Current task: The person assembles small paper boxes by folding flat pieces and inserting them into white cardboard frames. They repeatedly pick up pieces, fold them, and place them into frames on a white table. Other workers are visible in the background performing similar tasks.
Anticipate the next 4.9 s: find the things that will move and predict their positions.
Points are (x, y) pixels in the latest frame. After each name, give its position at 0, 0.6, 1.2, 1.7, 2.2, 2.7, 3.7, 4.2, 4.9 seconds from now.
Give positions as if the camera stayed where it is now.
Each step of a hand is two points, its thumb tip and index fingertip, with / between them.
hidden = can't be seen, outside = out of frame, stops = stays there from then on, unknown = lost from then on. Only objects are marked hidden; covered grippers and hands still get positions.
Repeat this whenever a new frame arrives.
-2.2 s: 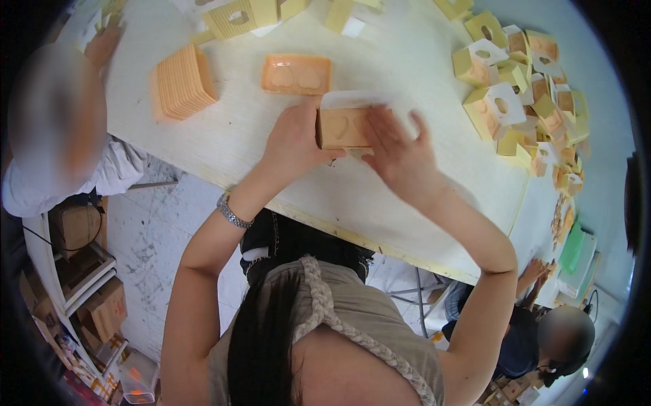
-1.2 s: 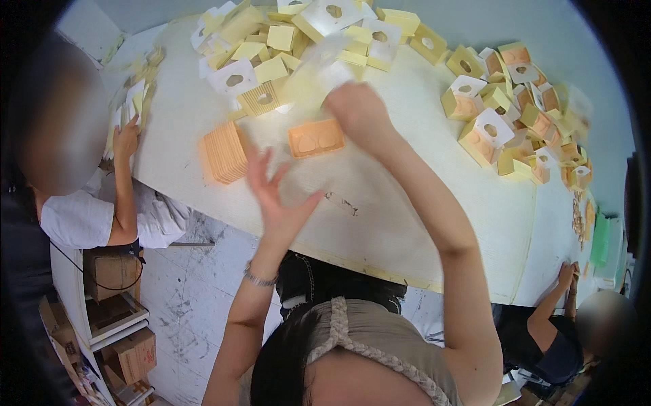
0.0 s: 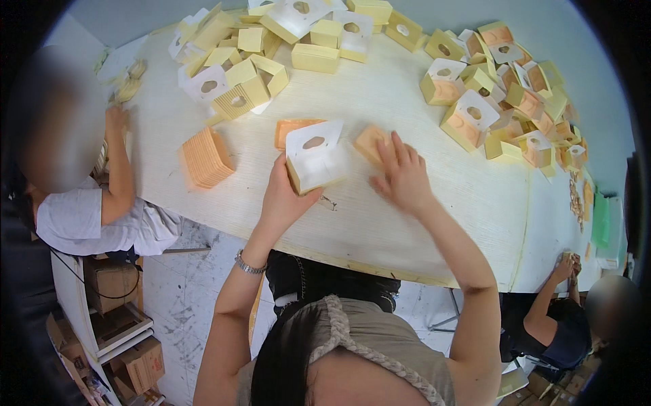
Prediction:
yellow paper box with white lid: (316, 157) (329, 169) (329, 164) (332, 163) (333, 166) (527, 51) hidden hidden hidden
yellow paper box with white lid: (315, 58) (315, 58) (315, 58) (315, 58) (315, 58) (315, 58) (276, 161) (268, 185) (331, 165)
orange plastic insert tray: (374, 145) (336, 177) (340, 171) (347, 169) (344, 174) (527, 47) hidden hidden hidden
orange plastic insert tray: (297, 131) (297, 131) (297, 131) (297, 131) (297, 131) (297, 131) (297, 131) (293, 123) (383, 165)
left hand: (320, 190)/(294, 153) (333, 198)/(314, 159) (335, 196)/(317, 160) (338, 194)/(318, 162) (336, 199)/(316, 162) (325, 182)/(306, 147) (286, 194)/(258, 166) (273, 211)/(243, 182) (327, 190)/(305, 152)
right hand: (384, 169)/(379, 147) (363, 186)/(346, 171) (361, 185)/(341, 167) (355, 196)/(333, 179) (372, 191)/(358, 173) (455, 93)/(466, 78) (320, 189)/(307, 169) (301, 129)/(310, 128) (396, 183)/(386, 157)

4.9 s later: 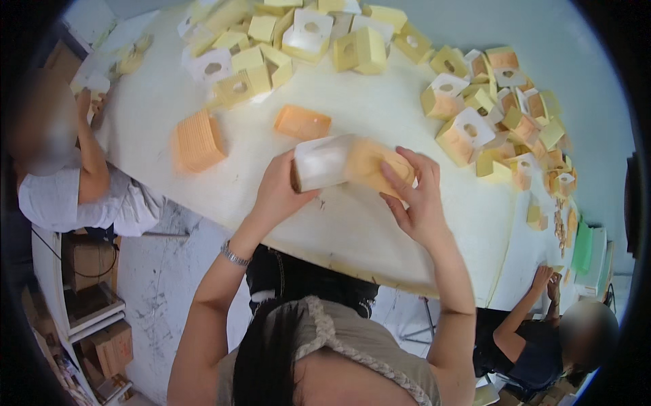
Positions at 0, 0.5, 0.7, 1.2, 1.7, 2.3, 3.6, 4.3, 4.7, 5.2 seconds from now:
yellow paper box with white lid: (323, 163) (324, 166) (323, 166) (330, 171) (333, 173) (542, 65) hidden hidden hidden hidden
yellow paper box with white lid: (360, 51) (360, 51) (360, 51) (360, 51) (360, 51) (360, 51) (282, 167) (330, 173) stops
orange plastic insert tray: (378, 167) (326, 174) (324, 171) (330, 176) (332, 179) (534, 57) hidden hidden hidden hidden
orange plastic insert tray: (302, 123) (302, 123) (302, 123) (302, 123) (302, 123) (302, 123) (375, 139) (330, 178) stops
left hand: (316, 188)/(298, 148) (319, 197)/(303, 157) (320, 195)/(303, 155) (320, 198)/(304, 161) (321, 202)/(307, 164) (320, 187)/(299, 137) (291, 193)/(253, 148) (318, 198)/(308, 136) (319, 197)/(308, 143) (321, 196)/(310, 144)
right hand: (388, 188)/(381, 161) (359, 187)/(342, 164) (356, 183)/(341, 170) (366, 196)/(356, 176) (330, 205)/(321, 190) (435, 78)/(462, 60) (386, 137)/(380, 129) (353, 201)/(332, 178) (357, 187)/(340, 170) (360, 196)/(344, 175)

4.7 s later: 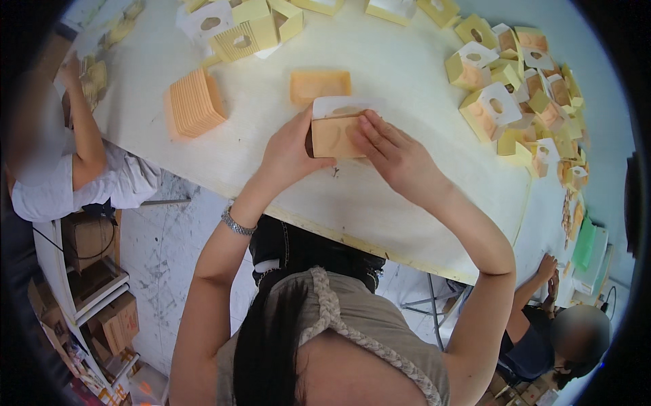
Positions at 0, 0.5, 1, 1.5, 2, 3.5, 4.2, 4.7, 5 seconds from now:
yellow paper box with white lid: (341, 129) (343, 132) (348, 132) (513, 38) hidden hidden hidden hidden hidden
yellow paper box with white lid: (391, 10) (391, 10) (391, 10) (391, 10) (349, 43) (299, 117) (348, 133) stops
orange plastic insert tray: (340, 137) (341, 139) (344, 141) (533, 41) hidden hidden hidden hidden hidden
orange plastic insert tray: (320, 85) (320, 85) (320, 85) (320, 85) (320, 85) (419, 186) (350, 140) stops
left hand: (331, 164)/(320, 103) (332, 162)/(323, 104) (331, 162)/(322, 105) (334, 162)/(297, 92) (325, 145)/(272, 88) (307, 147)/(276, 104) (337, 170)/(328, 122) stops
right hand: (375, 155)/(357, 135) (376, 165)/(361, 140) (343, 171)/(337, 146) (478, 80)/(489, 66) (358, 83)/(358, 79) (425, 202)/(416, 173) (382, 157)/(368, 133) (390, 159)/(386, 146) (388, 157)/(385, 137)

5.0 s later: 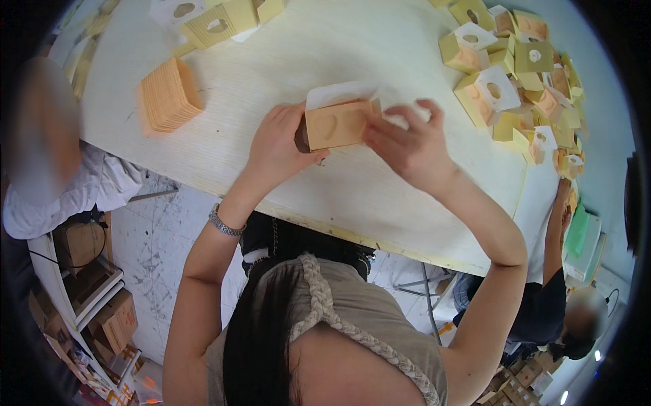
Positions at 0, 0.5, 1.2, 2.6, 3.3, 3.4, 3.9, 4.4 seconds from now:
yellow paper box with white lid: (339, 118) (334, 118) (337, 121) (396, 97) hidden hidden hidden hidden
orange plastic insert tray: (338, 125) (336, 124) (339, 126) (381, 99) hidden hidden hidden hidden
pile of yellow boxes with trays: (514, 76) (514, 76) (514, 76) (514, 76) (514, 76) (514, 76) (527, 79) (525, 87)
left hand: (322, 152)/(311, 107) (321, 153)/(311, 101) (322, 152)/(305, 98) (315, 158)/(288, 88) (308, 147)/(278, 89) (310, 145)/(284, 88) (307, 144)/(287, 92) (305, 144)/(288, 102)
right hand: (378, 143)/(375, 121) (366, 146)/(365, 124) (354, 153)/(339, 122) (381, 105)/(382, 83) outside (460, 10)/(468, 16) (463, 33)/(463, 28) (445, 13)/(450, 2)

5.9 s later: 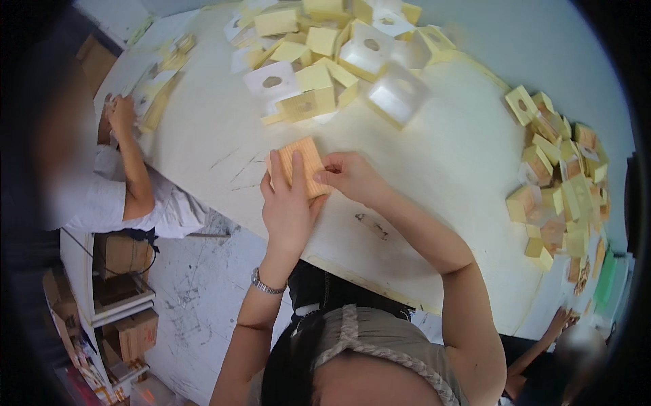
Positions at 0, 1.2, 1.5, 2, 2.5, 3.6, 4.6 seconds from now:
yellow paper box with white lid: (397, 96) (373, 102) (380, 146) (411, 181) (415, 192) (393, 193) hidden
orange plastic insert tray: (318, 167) (415, 180) (410, 209) (403, 202) (403, 202) (398, 200) hidden
stack of orange trays: (298, 170) (283, 169) stops
left hand: (323, 197)/(295, 151) (373, 82)/(360, 61) (372, 134)/(376, 112) (384, 218)/(405, 156) (383, 218)/(401, 157) (386, 220)/(389, 158) (376, 228)/(384, 189)
right hand: (313, 180)/(315, 172) (410, 199)/(417, 171) (418, 224)/(411, 195) (416, 219)/(394, 209) (423, 221)/(414, 200) (417, 223)/(413, 218) (321, 159)/(325, 135)

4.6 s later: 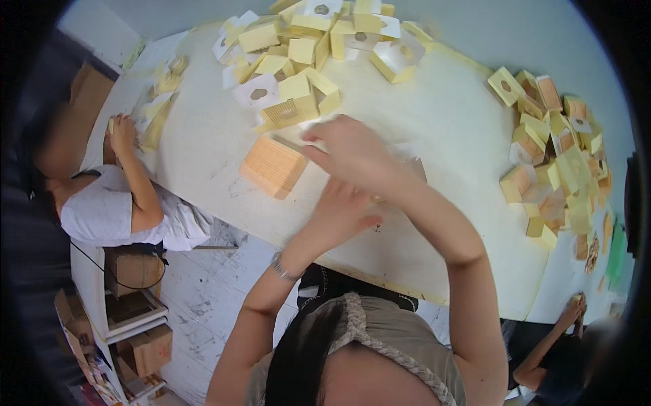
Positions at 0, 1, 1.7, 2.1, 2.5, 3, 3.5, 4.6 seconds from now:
yellow paper box with white lid: (405, 171) (405, 171) (387, 170) (390, 169) (393, 169) (392, 170) (391, 170) (460, 136)
orange plastic insert tray: hidden (388, 238) (385, 180) (387, 183) (390, 182) (390, 181) (391, 181) (456, 136)
left hand: (371, 220)/(375, 182) (359, 197)/(325, 144) (387, 205)/(373, 141) (387, 206)/(369, 140) (387, 208)/(369, 142) (385, 206)/(364, 141) (387, 205)/(362, 139) (379, 195)/(357, 138)
right hand: (313, 158)/(316, 137) (393, 238)/(384, 218) (400, 196)/(385, 176) (402, 200)/(385, 179) (418, 200)/(406, 178) (409, 207)/(398, 189) (409, 196)/(409, 186) (437, 147)/(438, 133)

